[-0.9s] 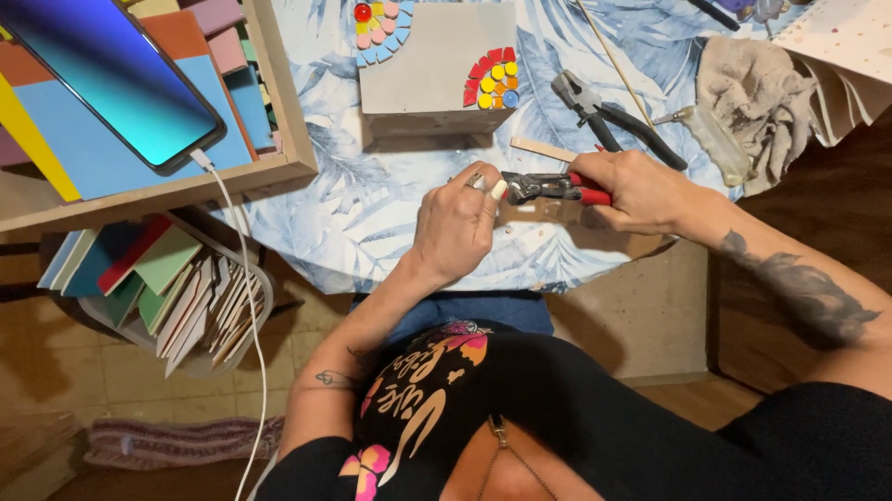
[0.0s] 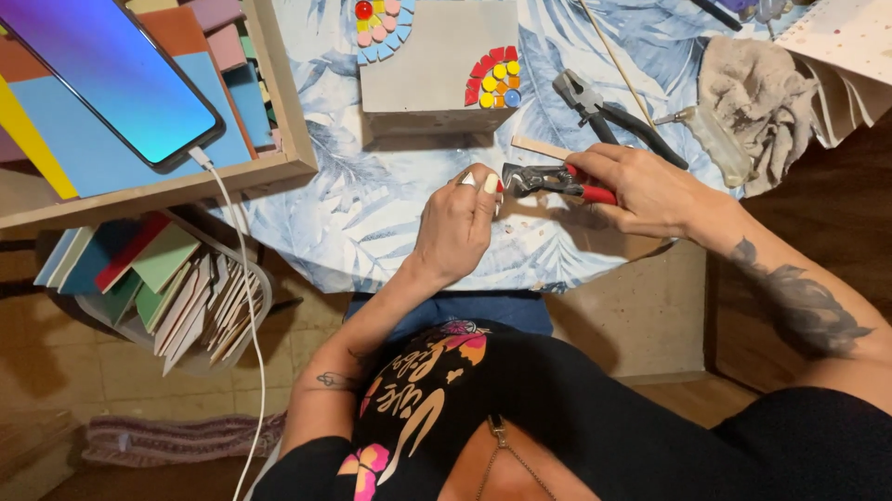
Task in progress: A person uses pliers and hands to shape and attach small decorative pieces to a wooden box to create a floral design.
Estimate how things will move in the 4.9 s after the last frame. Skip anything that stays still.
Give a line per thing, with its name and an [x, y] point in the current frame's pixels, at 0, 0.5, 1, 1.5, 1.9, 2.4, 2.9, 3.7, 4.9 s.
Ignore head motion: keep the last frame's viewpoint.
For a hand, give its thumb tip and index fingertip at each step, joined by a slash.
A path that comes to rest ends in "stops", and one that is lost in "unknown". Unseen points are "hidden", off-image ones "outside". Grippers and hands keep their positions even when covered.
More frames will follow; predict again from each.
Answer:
red-handled tile nippers: [557, 182] [577, 192] [591, 156] [587, 131] [588, 126] [588, 125] [566, 146] [557, 195] [559, 193]
small red mosaic tile: hidden [497, 188] [487, 160] [503, 153] [500, 153] [499, 165] [511, 208] [507, 192] hidden
left hand: [488, 182]/[496, 202] [486, 183]/[491, 210] [472, 158]/[492, 166] [486, 165]/[506, 175] [472, 166]/[504, 174] [465, 164]/[502, 174] [513, 198]/[503, 239] [498, 178]/[483, 214] [502, 180]/[496, 205]
right hand: [589, 205]/[569, 165] [568, 218]/[561, 193] [540, 202]/[555, 192] [508, 155]/[536, 156] [509, 157]/[536, 142] [506, 168]/[529, 152] [513, 206]/[532, 183] [578, 217]/[560, 178] [581, 217]/[567, 184]

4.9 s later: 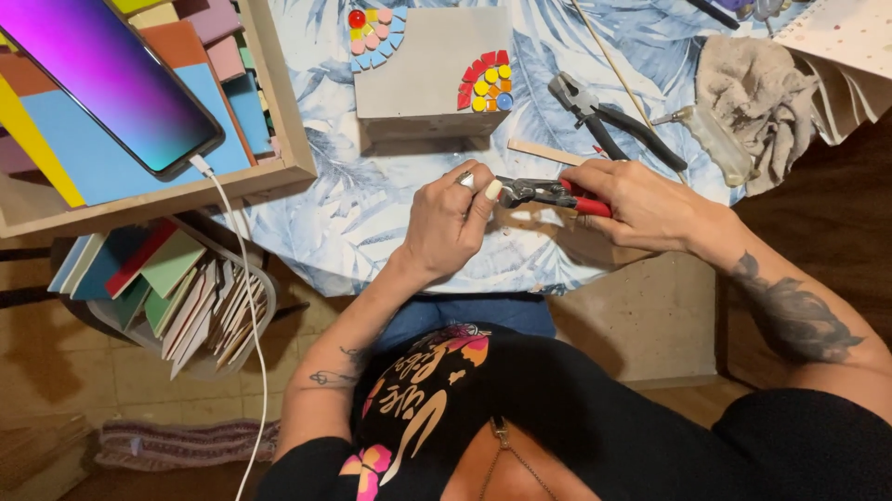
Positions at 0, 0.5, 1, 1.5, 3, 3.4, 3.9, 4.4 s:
left hand: [492, 183]/[487, 208] [487, 182]/[487, 211] [492, 185]/[489, 208] [490, 186]/[488, 208] [490, 191]/[488, 212] [486, 184]/[485, 210] [492, 180]/[488, 211] [451, 186]/[449, 185]
right hand: [575, 218]/[561, 185] [581, 220]/[566, 192] [574, 219]/[566, 191] [575, 220]/[567, 193] [588, 219]/[584, 201] [561, 217]/[569, 170] [525, 207]/[533, 167] [522, 235]/[560, 209]

